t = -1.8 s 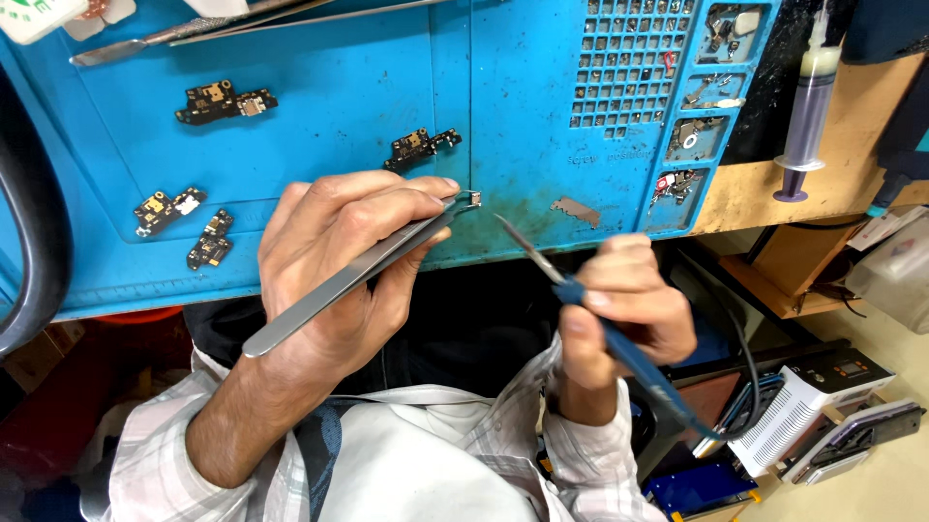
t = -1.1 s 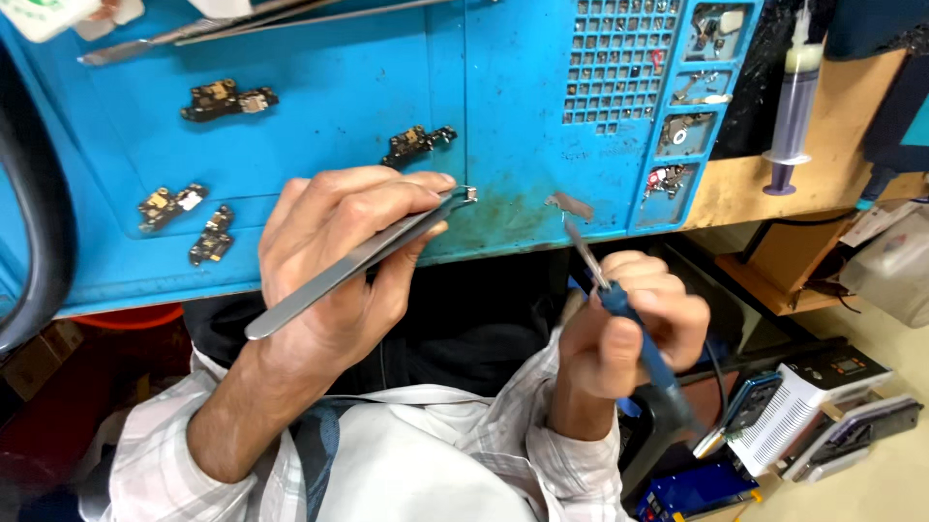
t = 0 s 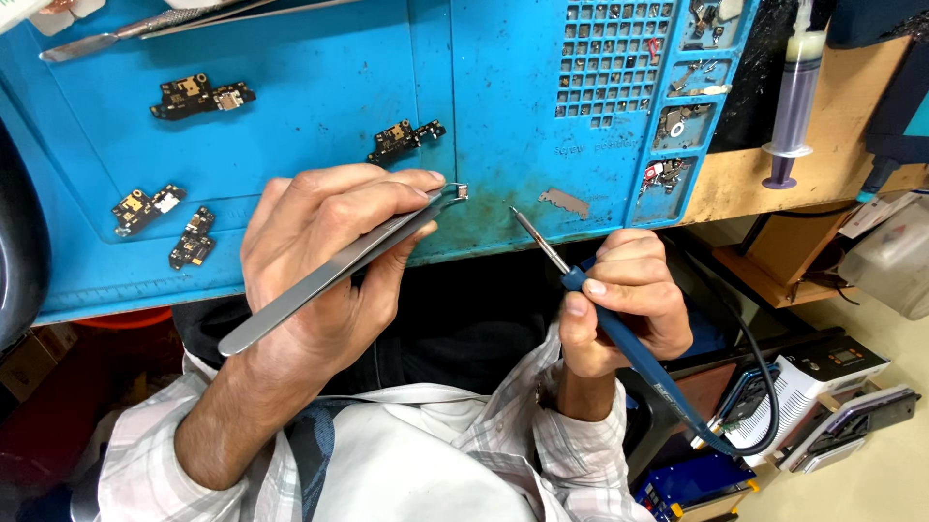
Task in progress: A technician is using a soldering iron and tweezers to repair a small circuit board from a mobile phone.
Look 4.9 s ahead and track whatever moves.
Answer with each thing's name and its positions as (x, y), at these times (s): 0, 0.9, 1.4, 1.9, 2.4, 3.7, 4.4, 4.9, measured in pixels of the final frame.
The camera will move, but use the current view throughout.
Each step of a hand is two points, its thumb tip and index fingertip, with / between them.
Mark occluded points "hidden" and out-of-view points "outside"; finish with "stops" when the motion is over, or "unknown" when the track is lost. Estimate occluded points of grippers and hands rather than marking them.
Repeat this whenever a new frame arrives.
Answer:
blue soldering iron: (611, 325) (584, 306) (584, 305) (581, 304) (582, 304) (576, 305) (710, 290) outside
small metal charging connector: (462, 191) (460, 188) (459, 188) (459, 188) (459, 189) (459, 188) (457, 203) (468, 217)
left hand: (427, 205)/(414, 198) (422, 198)/(418, 198) (423, 199)/(418, 198) (423, 198)/(418, 201) (422, 197)/(418, 201) (425, 200)/(420, 199) (422, 215)/(412, 206) (429, 221)/(429, 211)
right hand: (576, 294)/(597, 292) (555, 277)/(575, 272) (551, 274)/(571, 271) (552, 275)/(572, 272) (553, 275)/(572, 272) (544, 277)/(563, 276) (749, 331)/(716, 270) outside

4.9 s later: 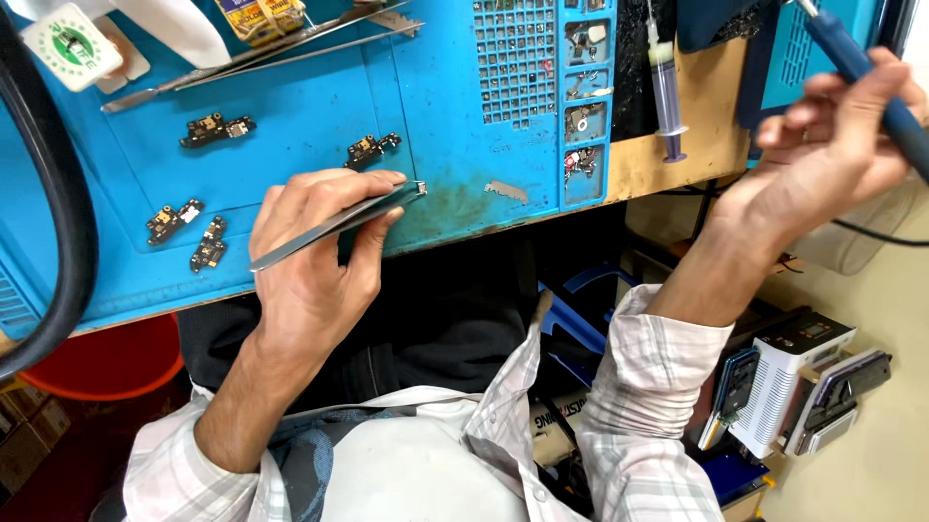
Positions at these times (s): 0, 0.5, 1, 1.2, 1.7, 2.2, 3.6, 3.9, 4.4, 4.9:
blue soldering iron: (865, 75) (822, 51) stops
purple flux syringe: (666, 93) (675, 100) (610, 205) (510, 242) (495, 240) (497, 242) (494, 236) (494, 236) (494, 236) (652, 168)
small metal charging connector: (421, 188) (418, 186) (417, 182) (416, 178) stops
right hand: (890, 73)/(874, 62) (664, 104)/(697, 97) (590, 195)/(612, 185) (495, 243)/(517, 224) (481, 240)/(497, 225) (484, 237)/(498, 229) (493, 234)/(494, 220) (496, 235)/(495, 220) (497, 234)/(495, 220) (653, 166)/(677, 146)

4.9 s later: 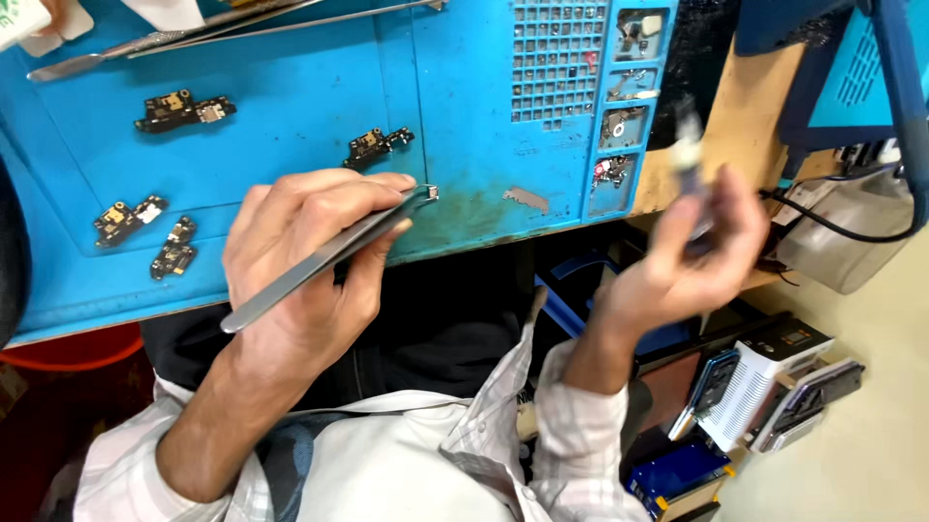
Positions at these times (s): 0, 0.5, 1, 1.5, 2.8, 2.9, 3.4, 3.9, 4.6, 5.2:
blue soldering iron: (900, 70) (900, 70) (768, 279) (570, 283) (576, 272) (575, 271) (575, 270) (555, 278) (550, 285) (548, 283)
purple flux syringe: (694, 191) (724, 101) stops
right hand: (701, 194)/(733, 175) (847, 139)/(876, 122) (816, 306)/(814, 263) (540, 273)/(564, 259) (543, 245)/(558, 249) (542, 246)/(556, 248) (543, 244)/(555, 247) (518, 280)/(537, 264) (514, 265)/(519, 268) (516, 263)/(520, 267)

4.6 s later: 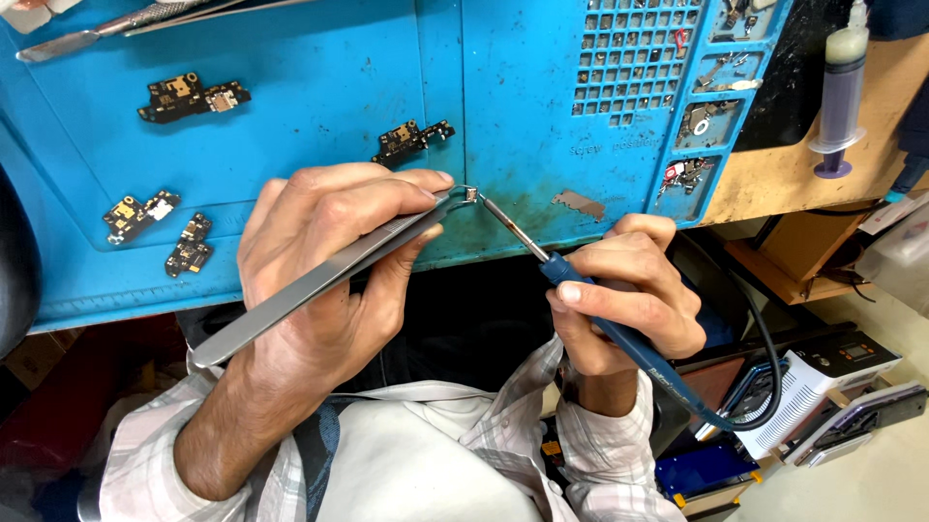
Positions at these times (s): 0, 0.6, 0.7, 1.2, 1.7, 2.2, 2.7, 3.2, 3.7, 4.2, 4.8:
blue soldering iron: (599, 318) (598, 316) (597, 317) (619, 315) (639, 302) (643, 299) (644, 298) (646, 296) (651, 294) (663, 297) (605, 286)
right hand: (558, 288)/(565, 292) (561, 287)/(566, 291) (558, 289)/(566, 290) (589, 296)/(600, 285) (609, 257)/(616, 270) (611, 252)/(618, 269) (609, 252)/(617, 269) (612, 250)/(617, 268) (618, 246)/(624, 269) (633, 261)/(648, 271) (589, 293)/(603, 280)

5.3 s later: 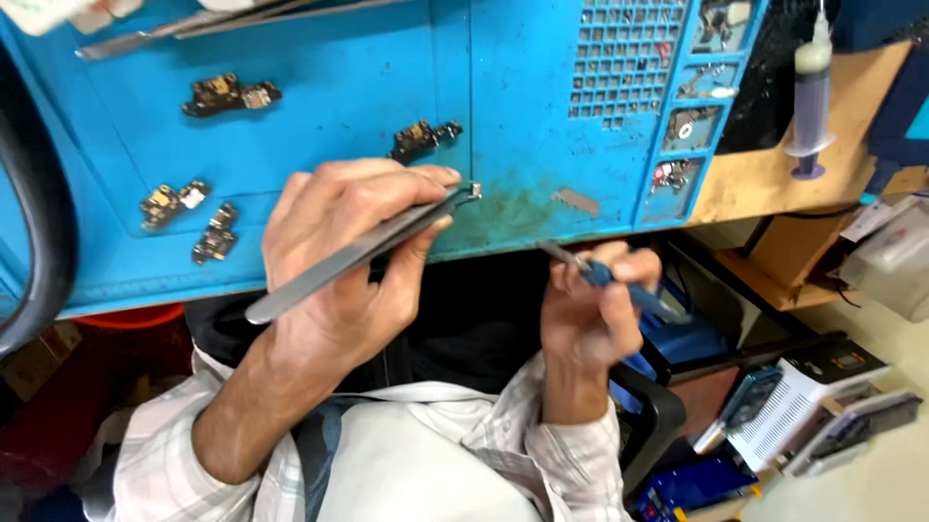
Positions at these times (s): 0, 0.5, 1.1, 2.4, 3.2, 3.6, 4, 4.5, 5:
blue soldering iron: (615, 283) outside outside (643, 302) (640, 286) stops
right hand: (615, 289)/(618, 276) outside outside (613, 263)/(628, 271) (598, 256)/(620, 256) stops

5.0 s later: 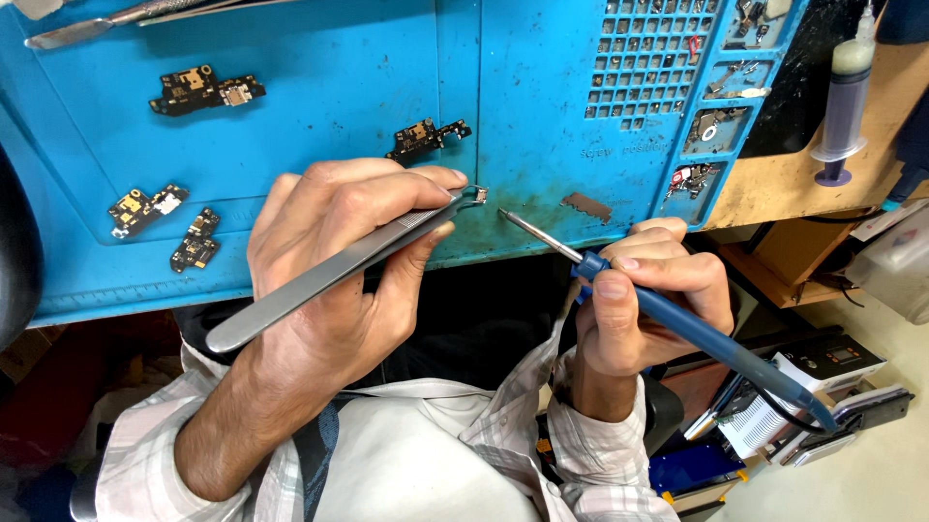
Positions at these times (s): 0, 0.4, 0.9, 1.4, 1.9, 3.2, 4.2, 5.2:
blue soldering iron: (656, 307) (648, 304) (642, 302) (643, 302) (644, 301) (645, 301) (673, 332) (657, 329)
right hand: (612, 273)/(632, 273) (601, 271)/(625, 271) (591, 270)/(616, 268) (593, 271)/(619, 269) (591, 268)/(617, 266) (591, 270)/(619, 265) (655, 308)/(657, 298) (614, 291)/(636, 291)

